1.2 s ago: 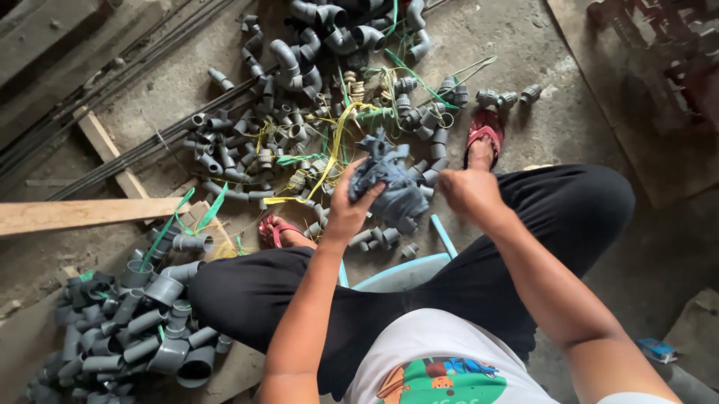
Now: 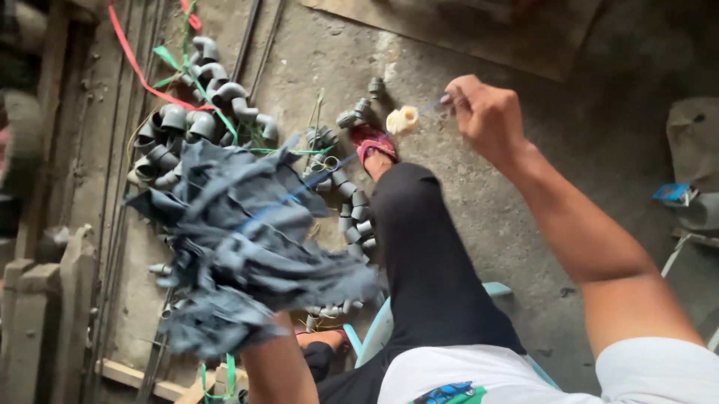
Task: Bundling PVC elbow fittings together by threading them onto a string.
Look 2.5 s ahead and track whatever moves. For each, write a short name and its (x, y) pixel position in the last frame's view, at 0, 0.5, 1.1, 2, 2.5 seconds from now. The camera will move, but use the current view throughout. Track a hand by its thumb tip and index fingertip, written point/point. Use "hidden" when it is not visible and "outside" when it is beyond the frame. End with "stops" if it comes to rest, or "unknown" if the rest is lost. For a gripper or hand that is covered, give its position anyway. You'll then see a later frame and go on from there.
blue-grey cloth rag: (249, 241) (344, 126) (490, 87) (372, 70) (331, 121)
cream fittings on a blue string: (401, 120) (508, 100) (547, 109) (595, 120) (595, 120)
left hand: (272, 213)/(263, 195) (335, 140)/(317, 121) (480, 100)/(464, 67) (361, 68)/(346, 64) (324, 138)/(298, 125)
right hand: (453, 89)/(451, 95) (587, 58)/(572, 65) unknown

